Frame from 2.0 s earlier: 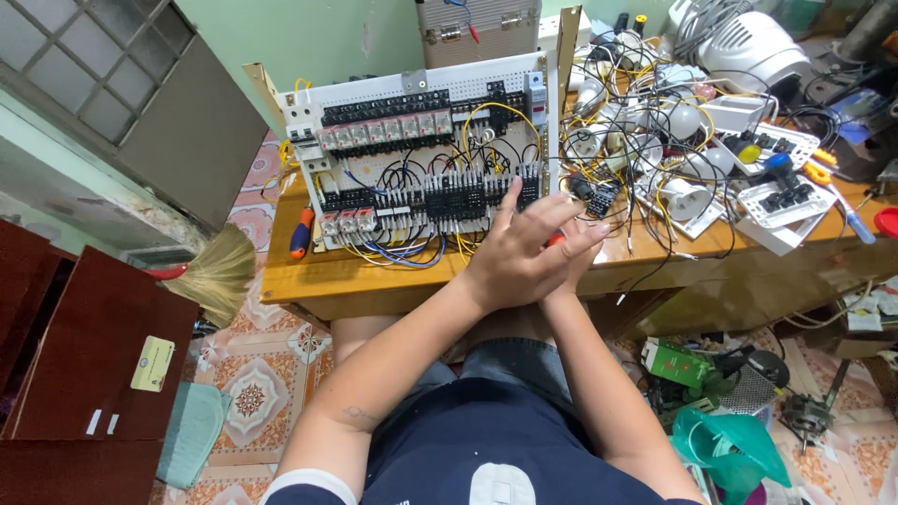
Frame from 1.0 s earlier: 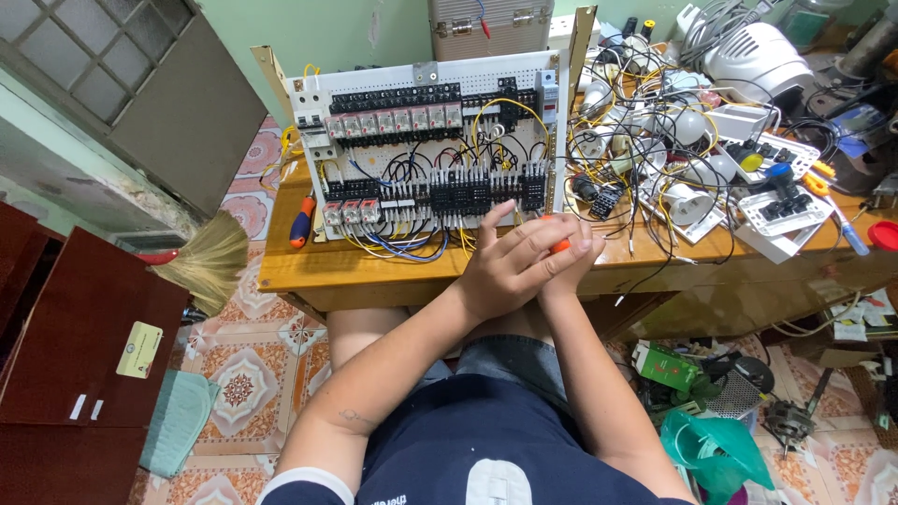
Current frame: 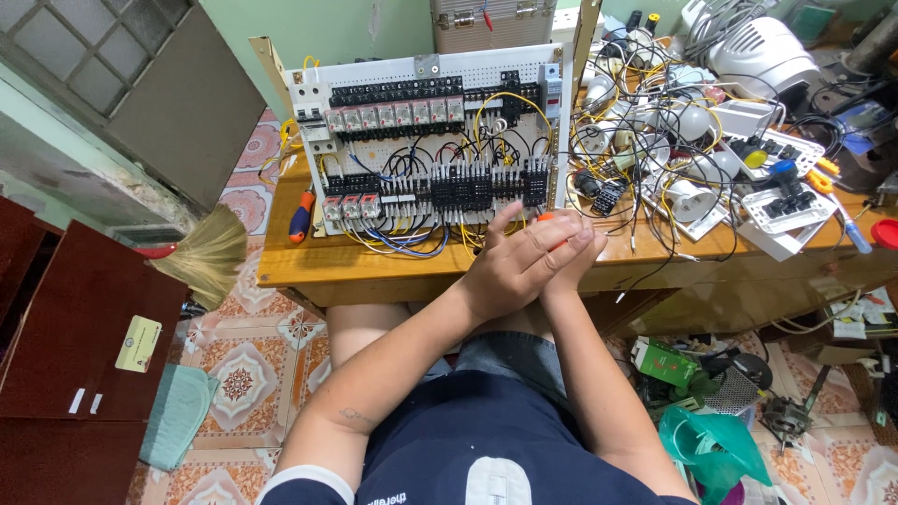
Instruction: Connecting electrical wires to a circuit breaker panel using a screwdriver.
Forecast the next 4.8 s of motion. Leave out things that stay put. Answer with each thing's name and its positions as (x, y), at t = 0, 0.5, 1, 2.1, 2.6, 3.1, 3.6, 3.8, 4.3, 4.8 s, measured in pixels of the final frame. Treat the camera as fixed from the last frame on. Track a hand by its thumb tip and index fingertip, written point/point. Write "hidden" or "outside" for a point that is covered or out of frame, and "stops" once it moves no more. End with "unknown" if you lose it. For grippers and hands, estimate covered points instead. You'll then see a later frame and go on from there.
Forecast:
orange and blue screwdriver: (547, 220) (549, 231) (423, 228) (245, 205) (258, 206) (261, 213) (263, 215) (264, 216) stops
short yellow wire with white ends: hidden hidden hidden hidden hidden hidden (602, 69) (600, 42) outside (614, 185)
left hand: (559, 251)/(591, 241) (555, 266)/(584, 267) (403, 237)/(383, 221) (253, 231)/(262, 218) (269, 225)/(271, 210) (272, 233)/(278, 223) (275, 235)/(279, 225) (276, 238)/(279, 227) (278, 232)/(281, 223) (286, 237)/(273, 218)
right hand: (530, 224)/(545, 221) (530, 222)/(543, 223) (533, 225)/(536, 224) (638, 221)/(638, 219) (666, 102)/(669, 99) (585, 125)/(604, 125) (600, 86)/(610, 88) (620, 38)/(625, 36) outside (617, 226)/(633, 204)

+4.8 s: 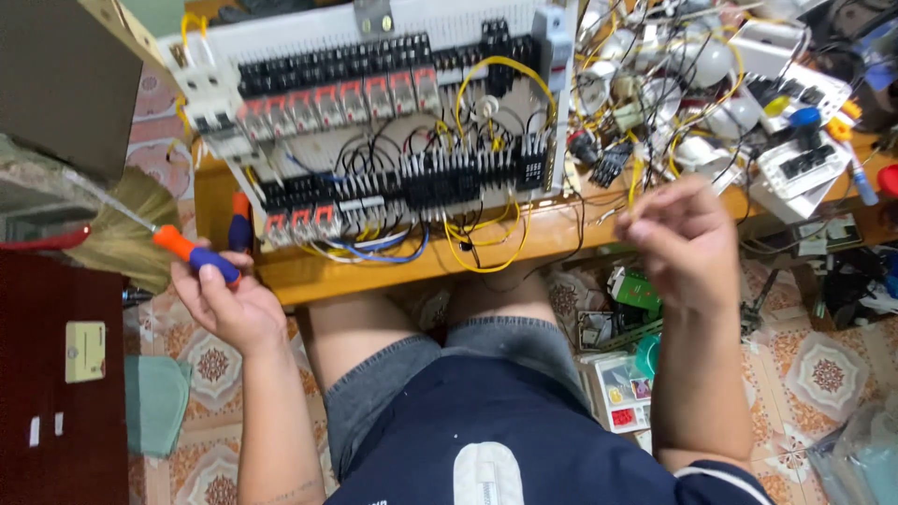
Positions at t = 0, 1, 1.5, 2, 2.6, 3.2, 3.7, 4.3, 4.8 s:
orange and blue screwdriver: (175, 243) (462, 236) (487, 239) (511, 249) (534, 249) (525, 247) (518, 251) stops
short yellow wire with white ends: (636, 175) (485, 398) (498, 235) (494, 217) (489, 202) stops
left hand: (208, 270)/(182, 245) (460, 261)/(443, 232) (487, 274)/(483, 255) (516, 283)/(533, 265) (553, 270)/(564, 234) (513, 280)/(527, 217) (511, 264)/(516, 219) (521, 267)/(506, 213) (496, 272)/(518, 221)
right hand: (639, 232)/(662, 205) (496, 401)/(490, 406) (498, 237)/(498, 235) (491, 211)/(494, 218) stops

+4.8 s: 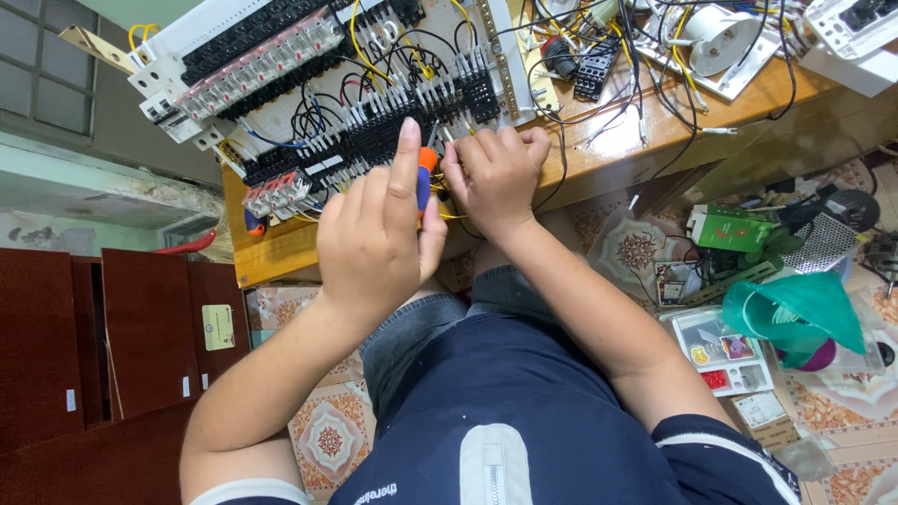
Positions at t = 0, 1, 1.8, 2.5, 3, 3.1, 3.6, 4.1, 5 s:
orange and blue screwdriver: (427, 164) (420, 172) (401, 161) (418, 153) (421, 150) (422, 149) (414, 159) (407, 169) (402, 178)
left hand: (429, 195)/(402, 127) (455, 206)/(447, 148) (444, 187)/(419, 106) (425, 174)/(404, 103) (427, 170)/(404, 104) (428, 170)/(405, 105) (439, 179)/(419, 104) (444, 207)/(437, 155) (449, 222)/(444, 188)
right hand: (454, 141)/(461, 151) (457, 148)/(465, 153) (465, 142)/(486, 164) (458, 143)/(466, 150) (456, 136)/(463, 146) (456, 134)/(464, 144) (458, 138)/(461, 144) (468, 139)/(476, 150) (455, 158)/(465, 138)

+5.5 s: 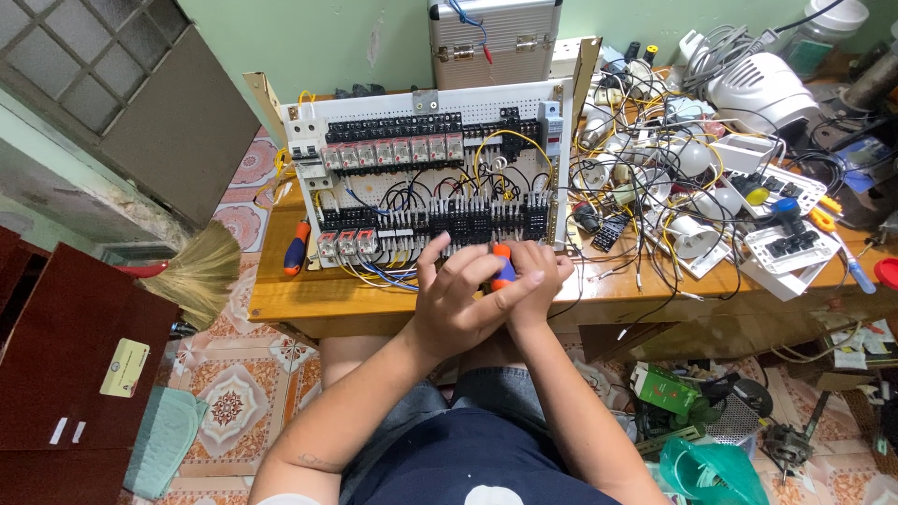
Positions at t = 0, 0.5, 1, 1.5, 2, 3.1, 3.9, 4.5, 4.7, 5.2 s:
orange and blue screwdriver: (501, 258) (499, 258) (498, 253) (499, 254) (498, 253) (497, 238) (502, 267) (507, 276) (493, 271) (497, 273)
left hand: (511, 289)/(534, 277) (513, 288)/(532, 277) (508, 287)/(524, 268) (513, 279)/(528, 267) (511, 278)/(523, 262) (498, 264)/(526, 251) (504, 262)/(522, 242) (514, 283)/(517, 256) (508, 280)/(504, 251) (514, 286)/(508, 258)
right hand: (492, 257)/(499, 247) (496, 258)/(498, 245) (500, 251)/(500, 244) (494, 252)/(497, 245) (495, 250)/(499, 243) (507, 244)/(501, 247) (519, 264)/(521, 256) (517, 258)/(538, 246) (518, 255)/(525, 251) (525, 257)/(526, 253)

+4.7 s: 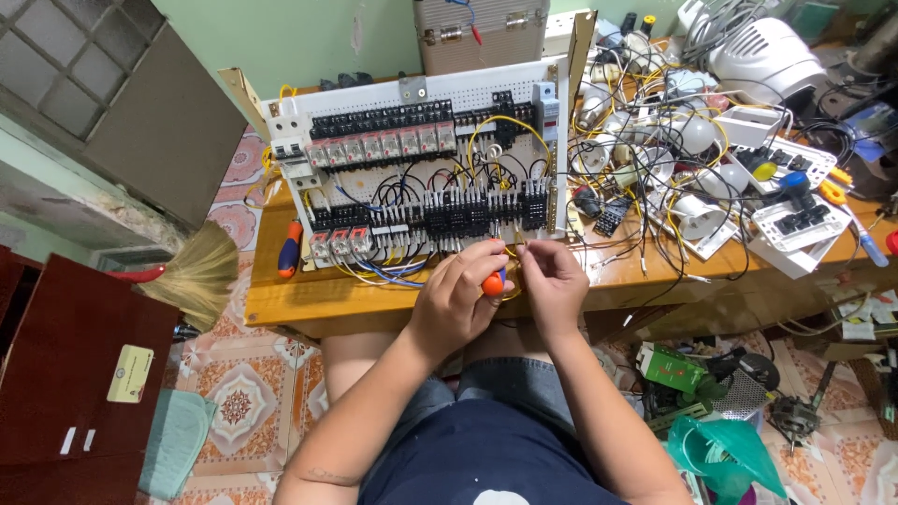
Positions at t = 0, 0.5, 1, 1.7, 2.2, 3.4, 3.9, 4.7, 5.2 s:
orange and blue screwdriver: (495, 276) (500, 279) (519, 272) (542, 258) (564, 273) hidden (538, 258) (545, 249) (549, 265)
short yellow wire with white ends: (512, 260) (516, 262) (521, 261) (494, 247) (492, 248) (494, 240) (500, 243) hidden hidden
left hand: (512, 285)/(506, 255) (519, 292)/(511, 262) (535, 287)/(525, 258) (553, 278)/(566, 254) (562, 272)/(595, 237) (564, 279)/(593, 234) (570, 275)/(576, 221) (557, 257)/(591, 218) (560, 263)/(603, 236)
right hand: (520, 251)/(527, 247) (527, 252)/(529, 247) (526, 248)/(523, 247) (524, 248)/(519, 250) (545, 236)/(525, 244) (528, 249)/(524, 239) (534, 241)/(530, 233) (542, 244)/(530, 249) (530, 252)/(527, 243)

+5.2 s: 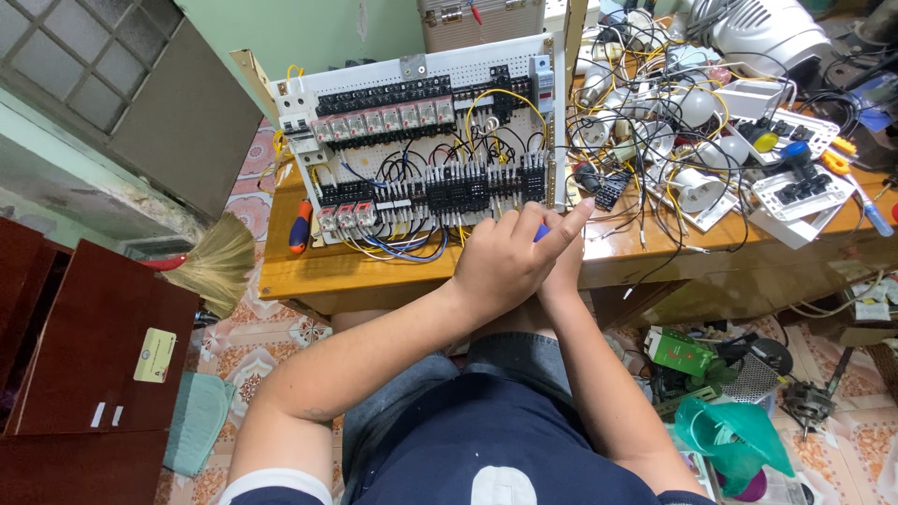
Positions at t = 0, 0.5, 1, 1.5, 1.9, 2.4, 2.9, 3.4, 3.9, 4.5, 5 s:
orange and blue screwdriver: (542, 229) (547, 233) (547, 234) (540, 276) (488, 270) (477, 280) (479, 283) (479, 281) (472, 282) (474, 272) (485, 236)
left hand: (553, 228)/(592, 196) (556, 226)/(597, 207) (555, 230)/(595, 211) (557, 282)/(593, 262) (492, 280)/(484, 259) (473, 285)/(462, 268) (475, 286)/(464, 268) (475, 287)/(464, 268) (470, 286)/(460, 268) (468, 282)/(453, 264) (484, 246)/(467, 228)
right hand: (530, 226)/(527, 217) (535, 230)/(549, 200) (529, 224)/(531, 211) (520, 228)/(525, 225) (525, 222)/(529, 218) (529, 220)/(531, 217) (525, 220)/(528, 217) (525, 219)/(529, 218) (525, 221)/(529, 219) (526, 216)/(533, 210) (529, 220)/(537, 207)

